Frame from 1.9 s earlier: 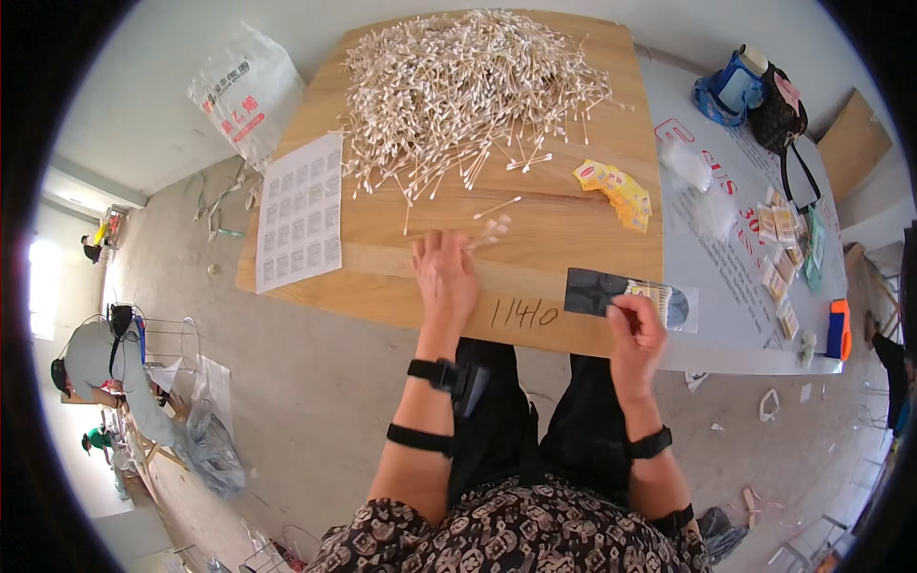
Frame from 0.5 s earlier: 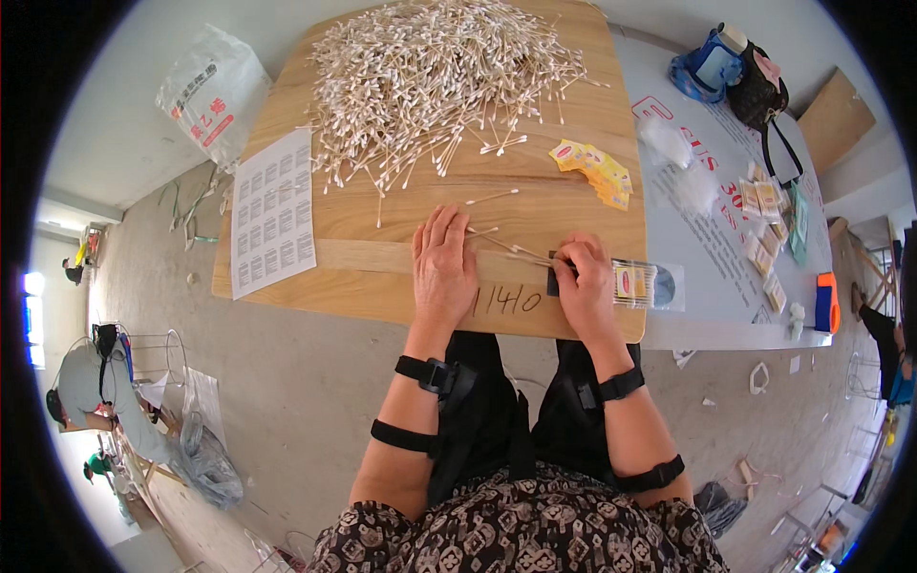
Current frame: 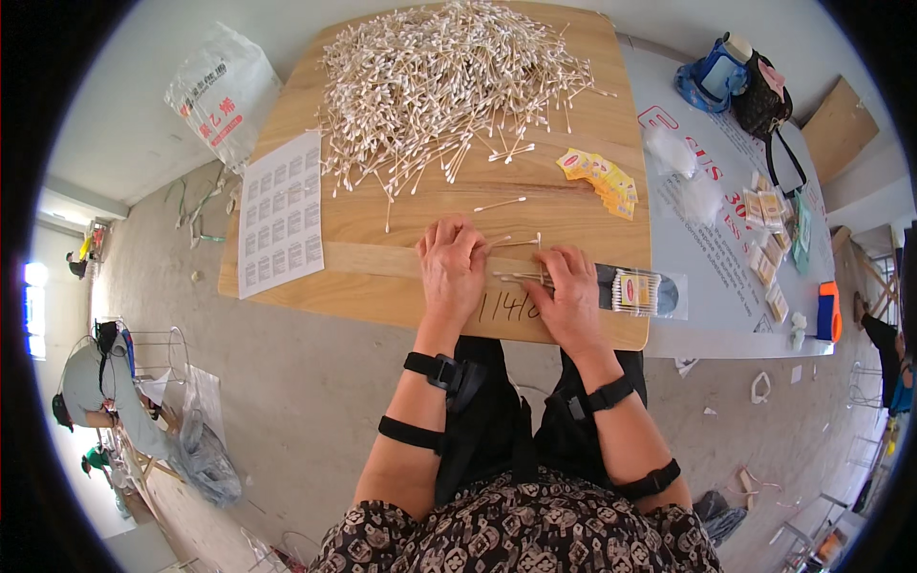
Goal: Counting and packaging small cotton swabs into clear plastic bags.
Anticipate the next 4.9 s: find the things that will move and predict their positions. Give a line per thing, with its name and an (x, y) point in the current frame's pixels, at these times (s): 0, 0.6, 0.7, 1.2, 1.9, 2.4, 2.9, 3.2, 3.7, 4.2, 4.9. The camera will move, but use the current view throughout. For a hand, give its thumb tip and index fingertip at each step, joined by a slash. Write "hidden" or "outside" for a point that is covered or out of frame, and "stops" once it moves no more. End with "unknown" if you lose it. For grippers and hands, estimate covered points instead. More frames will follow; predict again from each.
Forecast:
bunch of cotton swabs: (521, 276) (512, 259) (512, 259) (535, 256) (537, 256) (538, 257) (539, 273) stops
small bunch of cotton swabs: hidden hidden hidden hidden hidden hidden hidden hidden (507, 155) (508, 166) (500, 184)
left hand: (480, 249)/(480, 242) (476, 240)/(473, 234) (476, 237)/(473, 232) (478, 237)/(474, 232) (476, 237)/(472, 234) (475, 237)/(472, 233) (479, 235)/(476, 232) (508, 251)/(506, 247) (505, 161)/(495, 154) (496, 174)/(489, 176) (474, 188)/(484, 168)
right hand: (537, 281)/(544, 258) (532, 265)/(553, 244) (540, 249)/(555, 242) (566, 244)/(571, 243) (568, 251)/(564, 243) (562, 269)/(565, 254) (545, 282)/(554, 268) (541, 273)/(554, 260) (540, 285)/(549, 274) stops

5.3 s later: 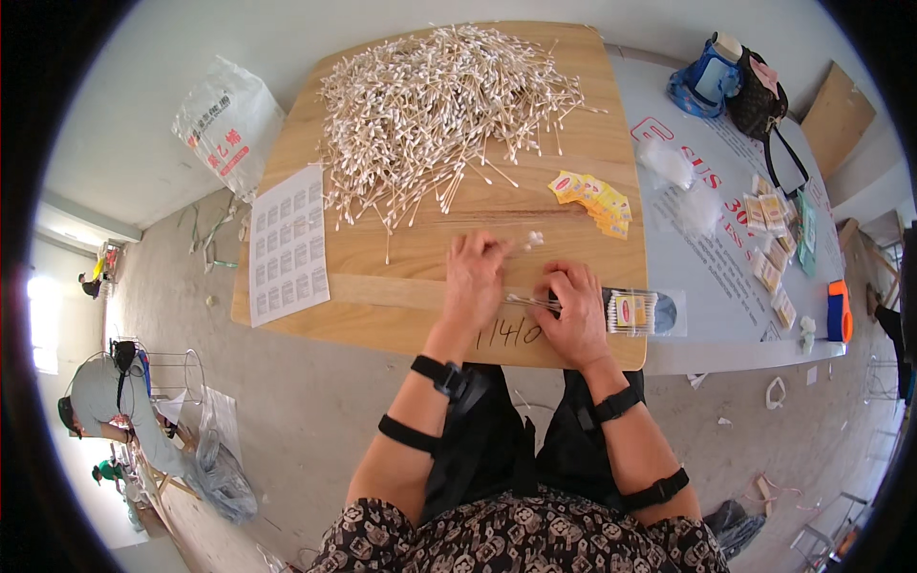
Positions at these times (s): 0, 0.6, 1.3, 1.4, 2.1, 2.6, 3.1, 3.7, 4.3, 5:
bunch of cotton swabs: (532, 301) (528, 293) (524, 295) (527, 295) (555, 300) (555, 294) (548, 289) (556, 286) (555, 299) (553, 302)
left hand: (496, 261)/(507, 242) (483, 187)/(472, 191) (443, 200)/(436, 206) (440, 207)/(436, 205) (560, 328)/(552, 280) (568, 333)/(553, 272) (512, 249)/(511, 229) (568, 322)/(546, 259) (528, 264)/(522, 240) (557, 336)/(544, 277)
right hand: (535, 310)/(545, 292) (525, 310)/(539, 278) (530, 312)/(540, 283) (533, 313)/(541, 282) (594, 268)/(591, 251) (612, 263)/(598, 244) (594, 255)/(576, 237) (617, 274)/(594, 251) (601, 264)/(584, 245) (563, 319)/(562, 285)

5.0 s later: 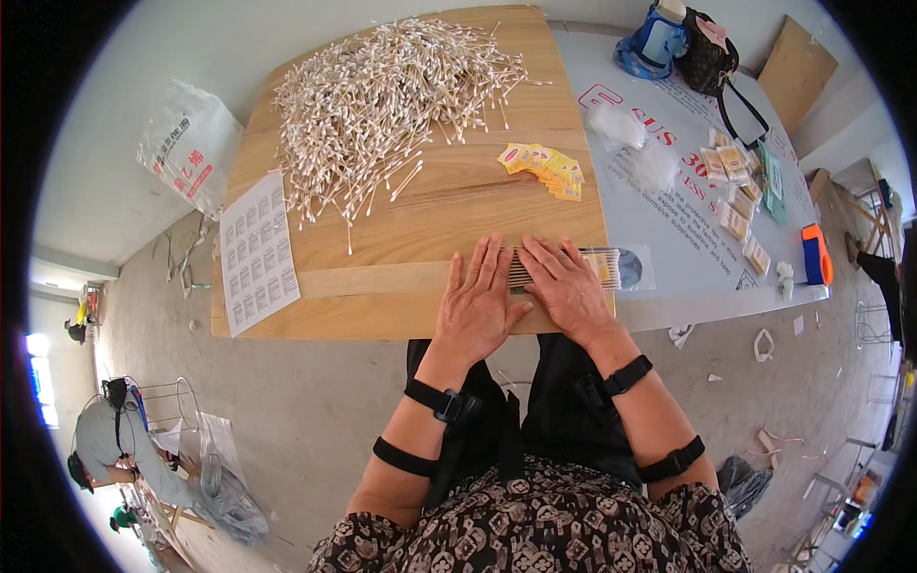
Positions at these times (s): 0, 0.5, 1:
right hand: (530, 286)/(525, 253) (530, 289)/(523, 257) (590, 279)/(609, 242)

